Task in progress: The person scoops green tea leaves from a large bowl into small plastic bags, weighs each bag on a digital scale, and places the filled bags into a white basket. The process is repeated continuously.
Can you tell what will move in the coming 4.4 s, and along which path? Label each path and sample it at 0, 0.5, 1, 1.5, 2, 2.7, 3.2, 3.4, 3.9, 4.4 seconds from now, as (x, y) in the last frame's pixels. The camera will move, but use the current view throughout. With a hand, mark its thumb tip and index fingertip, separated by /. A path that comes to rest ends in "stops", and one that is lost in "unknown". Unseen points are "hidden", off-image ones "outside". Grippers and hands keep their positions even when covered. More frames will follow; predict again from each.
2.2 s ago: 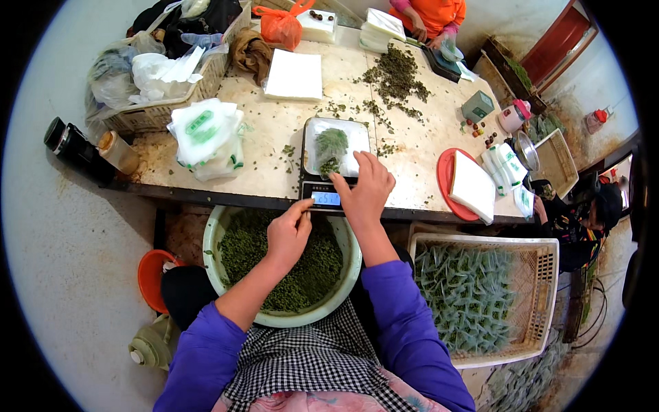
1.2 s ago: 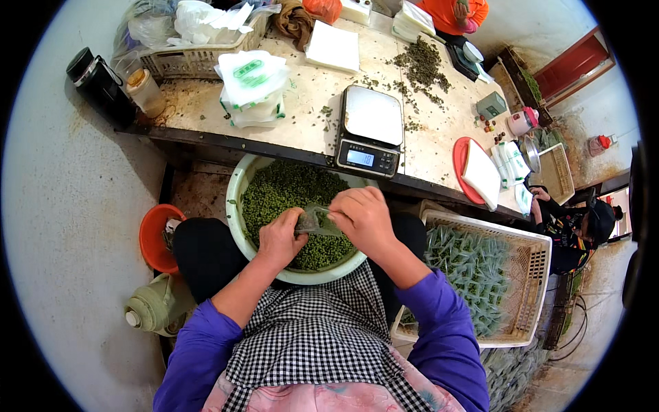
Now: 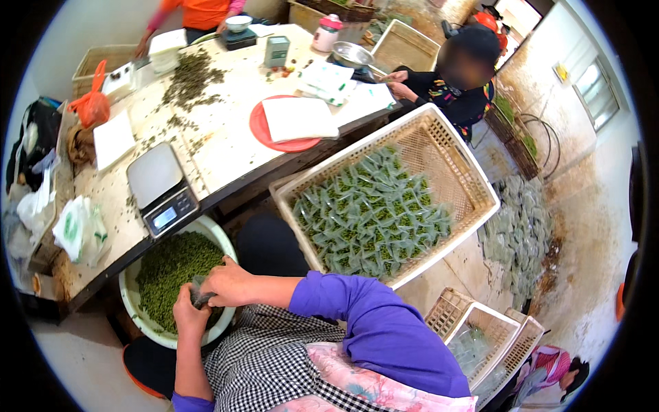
small clear plastic bag of tea leaves: (202, 293) (388, 164) hidden hidden hidden hidden hidden hidden hidden hidden
small clear plastic bag of tea leaves: hidden hidden hidden hidden (69, 231) (67, 230) (115, 273) (160, 297) (143, 296) (151, 290)
left hand: (210, 302)/(193, 287) (216, 269)/(207, 245) (212, 282)/(204, 265) (187, 293)/(184, 287) (108, 274)/(102, 270) (90, 243)/(86, 249) (145, 288)/(138, 283) (175, 319)/(169, 310) (154, 306)/(151, 307) (162, 300)/(159, 303)
right hand: (218, 305)/(218, 299) (385, 175)/(385, 175) (427, 209)/(427, 208) (359, 175)/(363, 176) (178, 253)/(176, 250) (90, 231)/(87, 212) (135, 256)/(137, 252) (177, 289)/(177, 286) (188, 291)/(176, 271) (210, 282)/(192, 274)

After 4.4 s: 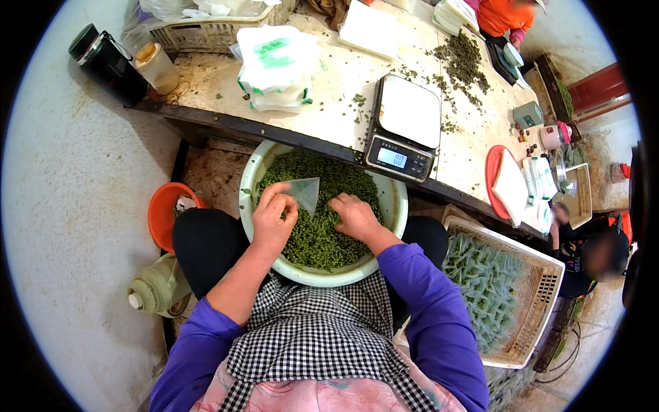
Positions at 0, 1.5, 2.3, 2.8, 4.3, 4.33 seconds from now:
small clear plastic bag of tea leaves: (302, 194) (331, 211) (327, 225) (328, 224) (304, 191) (307, 192)
left hand: (293, 206)/(290, 207) (320, 230)/(322, 225) (316, 235)/(319, 228) (318, 240)/(324, 233) (283, 193)/(280, 179) (286, 194)/(283, 180)
right hand: (338, 225)/(331, 204) (331, 219)/(344, 188) (340, 217)/(336, 206) (341, 220)/(343, 205) (349, 203)/(349, 189) (347, 205)/(346, 190)

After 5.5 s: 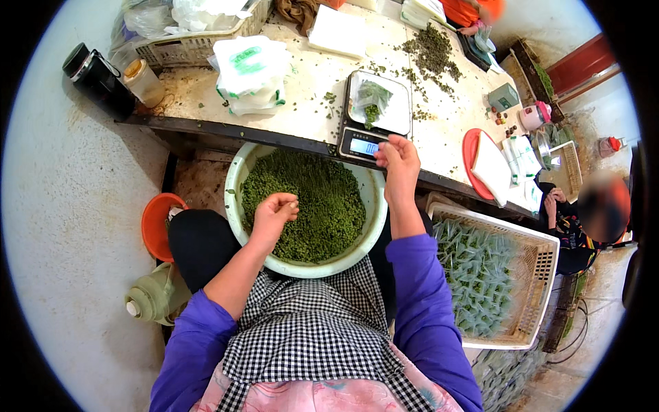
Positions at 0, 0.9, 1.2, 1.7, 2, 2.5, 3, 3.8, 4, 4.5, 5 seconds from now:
pinch of green tea leaves: hidden (332, 176) (364, 121) hidden hidden hidden hidden hidden hidden hidden hidden
left hand: (295, 204)/(296, 199) (321, 185)/(319, 185) (350, 135)/(350, 130) (343, 165)/(343, 160) (342, 230)/(341, 224) (317, 197)/(313, 197) (319, 189)/(315, 177) (358, 124)/(356, 114) (355, 121)/(356, 109) (324, 228)/(326, 221) (319, 221)/(320, 218)
right hand: (386, 144)/(388, 138) (379, 192)/(378, 187) (372, 196)/(371, 191) (367, 197)/(366, 192) (362, 200)/(361, 194) (361, 201)/(360, 195) (358, 201)/(358, 196) (353, 200)/(354, 194) (353, 201)/(354, 195) (361, 194)/(362, 189) (369, 123)/(387, 106)

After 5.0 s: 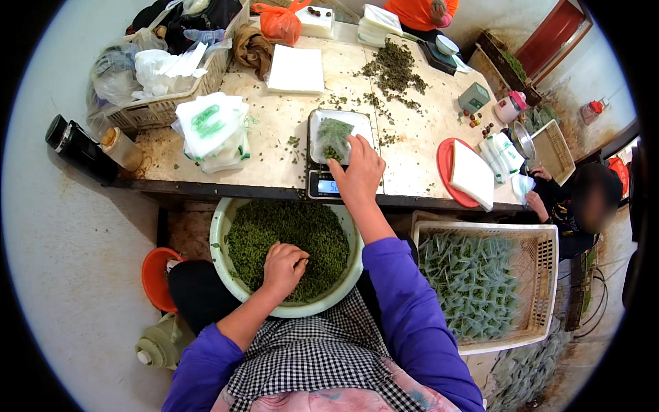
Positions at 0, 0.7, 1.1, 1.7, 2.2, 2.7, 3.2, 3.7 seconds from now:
small clear plastic bag of tea leaves: (333, 139) (303, 251) (309, 263) (321, 262) (533, 268) hidden hidden hidden
left hand: (304, 261)/(305, 258) (301, 260)/(293, 228) (301, 274)/(298, 248) (312, 272)/(310, 246) (313, 263)/(320, 236) (309, 244)/(310, 234) (223, 147)/(221, 142) (238, 163)/(229, 165)
right hand: (337, 160)/(351, 140) (313, 242)/(309, 232) (313, 298)/(317, 268) (325, 277)/(326, 269) (526, 274)/(525, 273) (520, 263)/(522, 262) (343, 157)/(346, 153) (243, 149)/(253, 134)

